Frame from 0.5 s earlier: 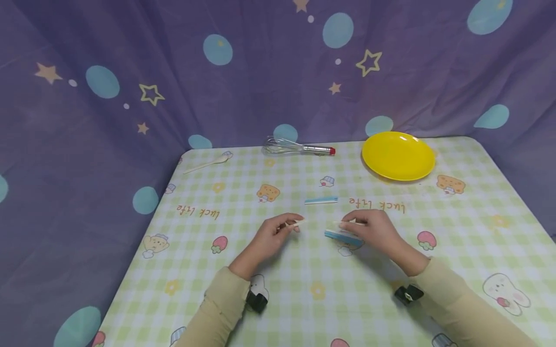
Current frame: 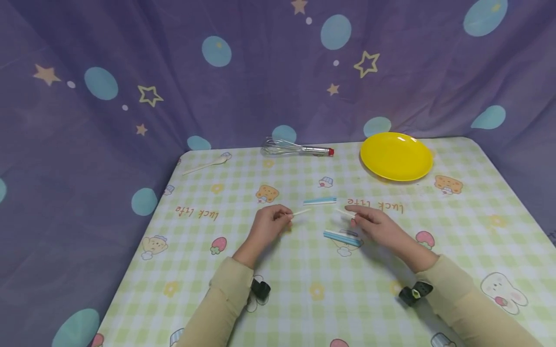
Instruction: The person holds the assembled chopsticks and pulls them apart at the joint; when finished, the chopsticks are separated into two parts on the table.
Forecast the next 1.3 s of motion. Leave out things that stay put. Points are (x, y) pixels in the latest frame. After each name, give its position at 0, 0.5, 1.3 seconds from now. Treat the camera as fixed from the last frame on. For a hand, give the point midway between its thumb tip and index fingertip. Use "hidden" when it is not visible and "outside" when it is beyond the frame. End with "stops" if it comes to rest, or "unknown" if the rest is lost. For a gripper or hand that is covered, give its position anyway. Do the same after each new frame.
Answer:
white chopstick segment: (300, 212) (305, 208) (319, 205)
white chopstick segment: (345, 213) (339, 226) (337, 231)
left hand: (287, 215) (291, 210) (301, 206)
right hand: (343, 214) (345, 221) (341, 232)

